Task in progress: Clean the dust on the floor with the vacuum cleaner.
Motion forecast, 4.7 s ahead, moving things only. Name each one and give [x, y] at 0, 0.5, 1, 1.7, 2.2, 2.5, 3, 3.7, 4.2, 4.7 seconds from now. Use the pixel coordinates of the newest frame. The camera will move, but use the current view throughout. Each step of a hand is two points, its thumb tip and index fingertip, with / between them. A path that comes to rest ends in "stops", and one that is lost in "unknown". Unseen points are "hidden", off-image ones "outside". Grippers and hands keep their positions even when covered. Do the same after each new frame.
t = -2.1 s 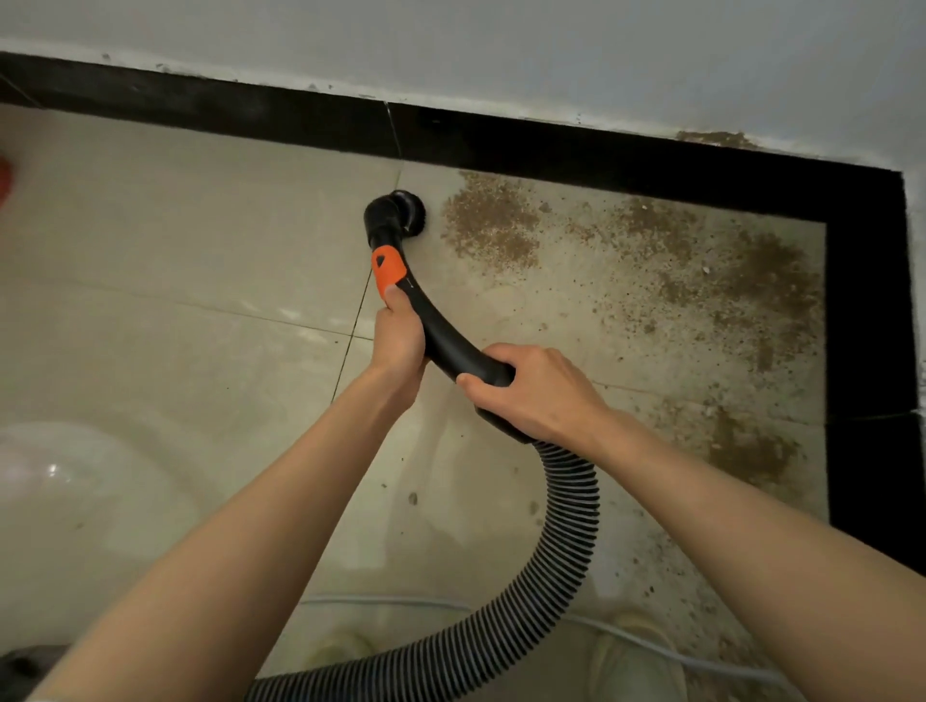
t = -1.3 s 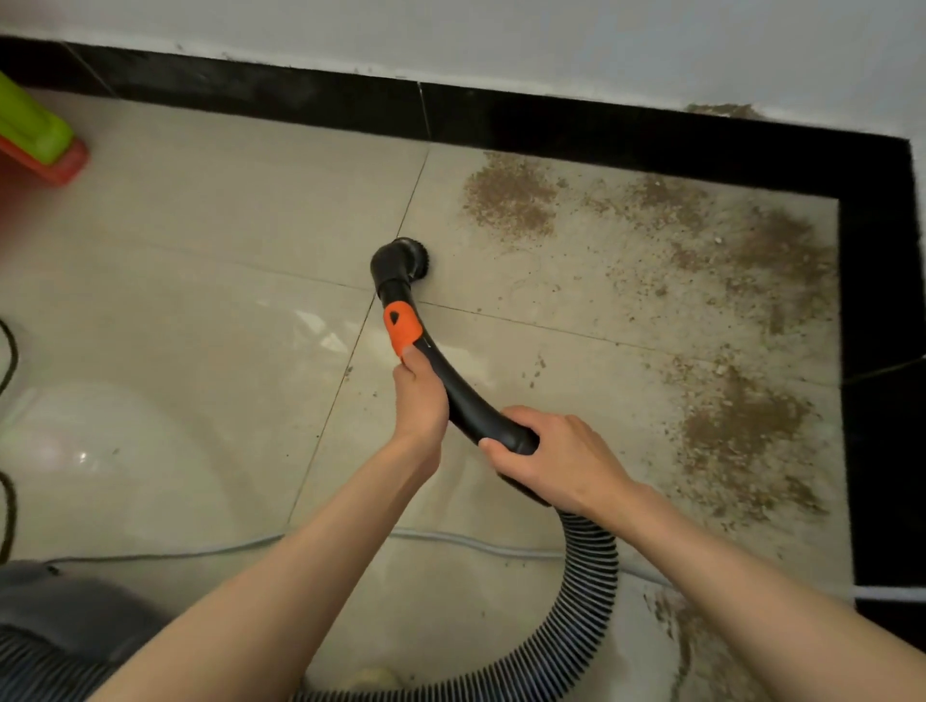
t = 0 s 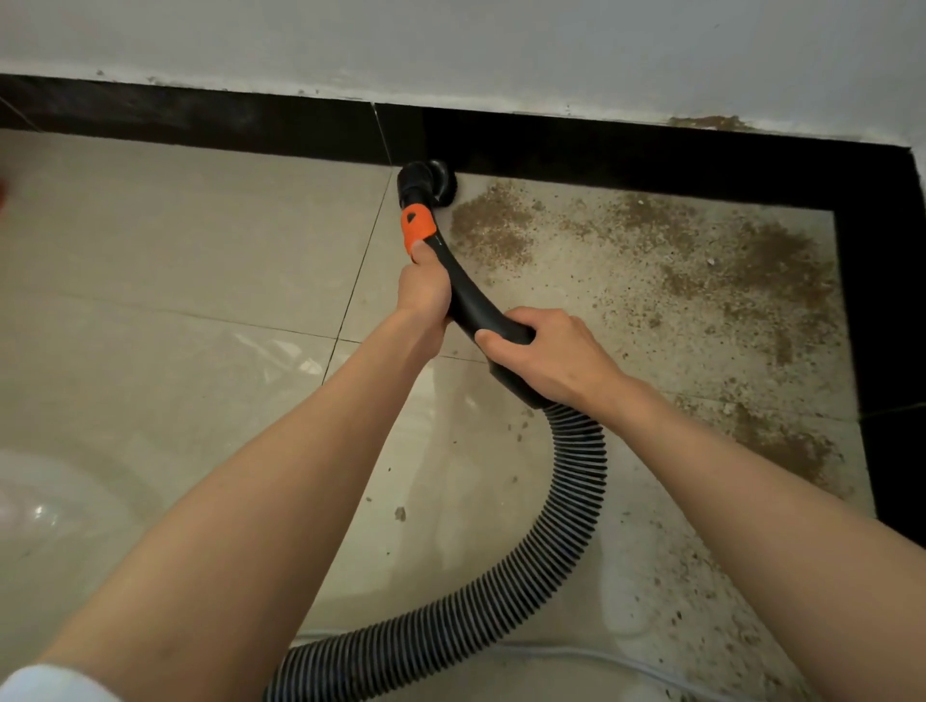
black and orange vacuum handle with brush nozzle and ribbed hose: [472, 307] [412, 534] [461, 607] [506, 595] [504, 572] [529, 469] [534, 338] [503, 336] [558, 467] [568, 360]
left hand: [420, 242]/[447, 266] [325, 452]/[377, 462] [361, 526]/[400, 519] [429, 503]/[448, 502] [437, 487]/[460, 482] [461, 392]/[485, 407] [476, 266]/[491, 297] [455, 263]/[476, 290] [497, 379]/[507, 399] [513, 282]/[525, 310]
right hand: [473, 329]/[489, 348] [440, 587]/[456, 586] [489, 674]/[504, 670] [539, 660]/[544, 673] [537, 646]/[547, 655] [555, 529]/[573, 545] [547, 365]/[563, 388] [516, 362]/[531, 381] [581, 520]/[594, 527] [584, 393]/[598, 414]

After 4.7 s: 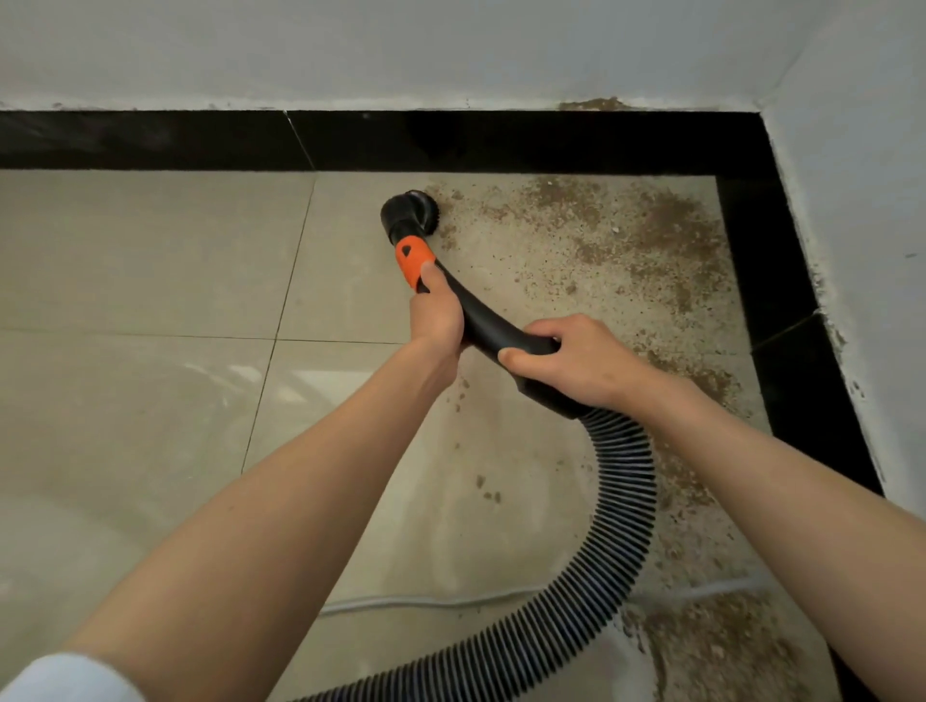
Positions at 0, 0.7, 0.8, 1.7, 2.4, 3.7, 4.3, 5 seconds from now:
black and orange vacuum handle with brush nozzle and ribbed hose: [485, 327] [464, 301] [469, 320] [519, 484] [490, 449] [551, 314] [526, 306] [540, 339]
left hand: [428, 263]/[448, 290] [423, 232]/[440, 263] [422, 250]/[439, 279] [455, 398]/[462, 413] [435, 361]/[461, 382] [517, 229]/[521, 262] [492, 224]/[498, 261] [506, 249]/[514, 288]
right hand: [494, 351]/[512, 370] [470, 320]/[483, 341] [474, 342]/[484, 356] [538, 534]/[565, 551] [502, 493]/[531, 511] [553, 331]/[564, 357] [530, 322]/[536, 349] [541, 358]/[548, 380]

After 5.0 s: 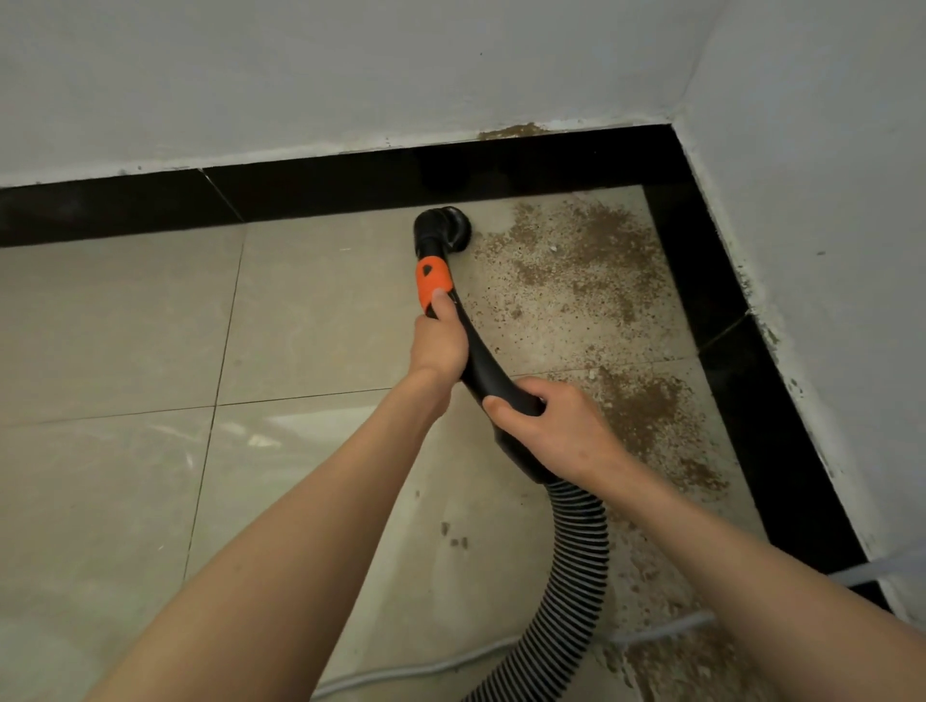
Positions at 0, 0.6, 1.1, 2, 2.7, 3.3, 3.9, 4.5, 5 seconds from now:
black and orange vacuum handle with brush nozzle and ribbed hose: [483, 373] [499, 361] [416, 410] [488, 392] [501, 446] [551, 431] [489, 511] [574, 462] [429, 430]
left hand: [437, 287]/[455, 322] [458, 276]/[470, 313] [361, 327]/[390, 357] [447, 305]/[470, 339] [452, 349]/[478, 384] [510, 333]/[525, 371] [433, 406]/[454, 430] [546, 354]/[553, 392] [375, 345]/[393, 371]
right hand: [482, 396]/[494, 417] [499, 387]/[511, 414] [412, 439]/[435, 454] [486, 425]/[506, 450] [502, 485]/[524, 506] [550, 468]/[565, 490] [497, 571]/[519, 579] [574, 502]/[586, 534] [434, 463]/[453, 476]

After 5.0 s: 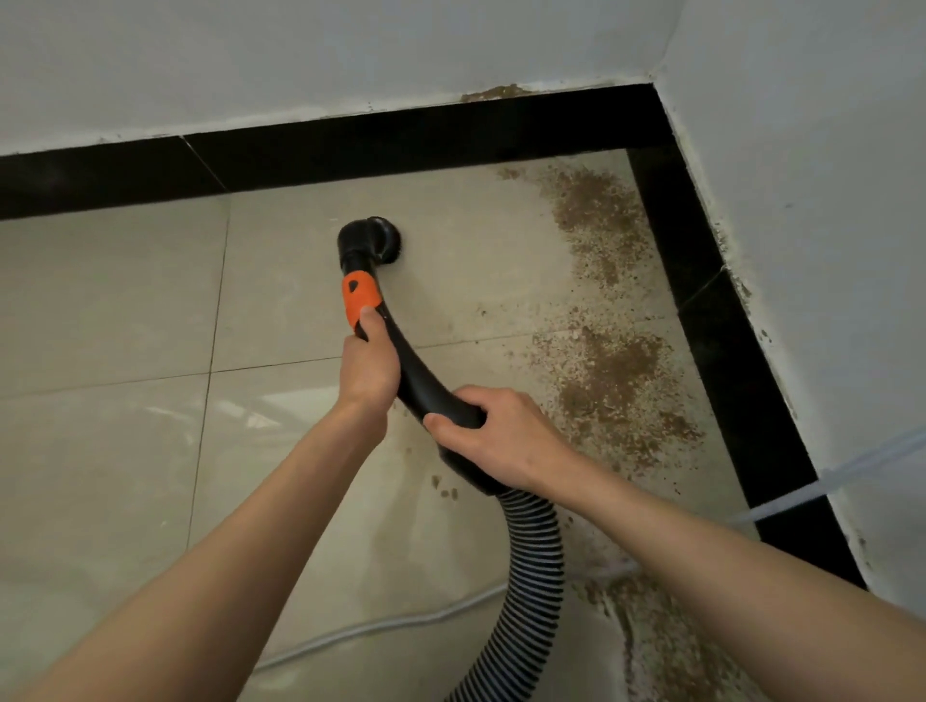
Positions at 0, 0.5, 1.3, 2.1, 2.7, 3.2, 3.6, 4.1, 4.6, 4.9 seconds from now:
black and orange vacuum handle with brush nozzle and ribbed hose: [418, 386] [503, 316] [589, 290] [608, 269] [608, 320] [582, 278] [584, 289] [610, 318] [531, 299] [586, 315]
left hand: [365, 306]/[383, 333] [457, 242]/[480, 272] [567, 208]/[572, 246] [596, 179]/[597, 221] [615, 228]/[608, 272] [574, 188]/[567, 229] [585, 198]/[575, 239] [610, 222]/[596, 265] [508, 214]/[522, 257] [568, 224]/[574, 268]
right hand: [423, 413]/[441, 427] [505, 337]/[526, 356] [588, 308]/[594, 333] [599, 281]/[604, 301] [601, 339]/[599, 358] [578, 294]/[579, 318] [579, 305]/[577, 329] [603, 337]/[598, 359] [530, 321]/[538, 341] [581, 336]/[584, 357]

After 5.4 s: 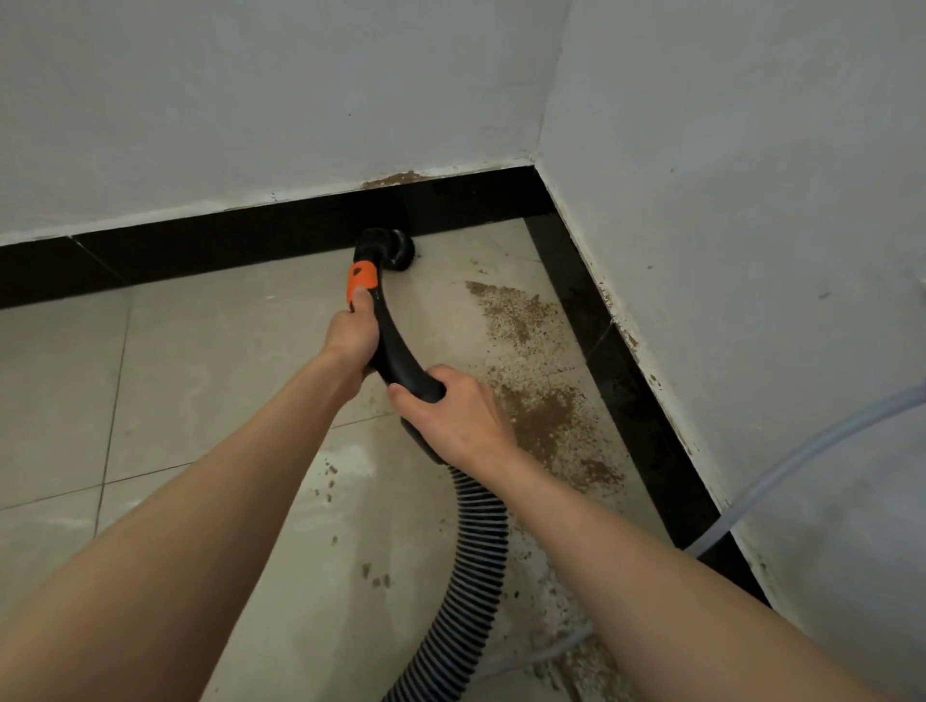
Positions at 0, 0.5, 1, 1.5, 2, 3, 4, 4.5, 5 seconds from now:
black and orange vacuum handle with brush nozzle and ribbed hose: [395, 360] [449, 365] [406, 401] [524, 416] [429, 430] [485, 485] [537, 522] [347, 529] [307, 636]
left hand: [362, 285]/[378, 316] [435, 283]/[446, 324] [380, 314]/[402, 355] [506, 325]/[513, 367] [392, 342]/[407, 375] [472, 379]/[476, 421] [528, 414]/[525, 452] [301, 431]/[314, 454] [236, 542]/[271, 548]
right hand: [389, 382]/[411, 399] [437, 385]/[452, 411] [401, 429]/[427, 449] [514, 439]/[528, 466] [423, 465]/[449, 480] [472, 524]/[485, 537] [528, 569]/[539, 589] [333, 596]/[362, 626] outside

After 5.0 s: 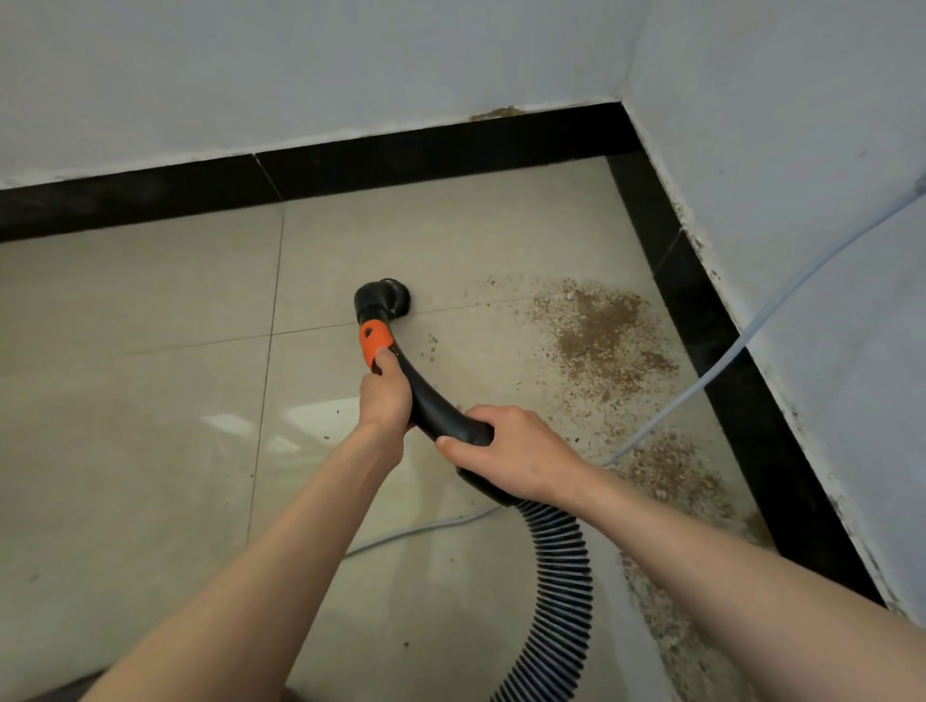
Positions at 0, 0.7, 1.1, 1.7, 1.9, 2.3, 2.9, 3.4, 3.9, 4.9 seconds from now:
black and orange vacuum handle with brush nozzle and ribbed hose: [430, 408] [537, 399] [600, 392] [449, 408] [458, 416] [543, 440] [645, 423] [507, 446] [481, 506] [444, 579]
left hand: [384, 345]/[397, 370] [501, 324]/[519, 356] [579, 313]/[587, 350] [404, 345]/[410, 369] [411, 352]/[413, 375] [508, 357]/[511, 384] [632, 339]/[634, 379] [463, 373]/[469, 395] [424, 439]/[440, 454] [367, 522]/[385, 523]
right hand: [434, 435]/[460, 446] [536, 425]/[562, 443] [591, 414]/[609, 435] [459, 439]/[483, 451] [468, 446]/[486, 458] [546, 475]/[560, 485] [639, 448]/[655, 476] [520, 486]/[542, 493] [507, 561]/[520, 555] [473, 627]/[492, 628]

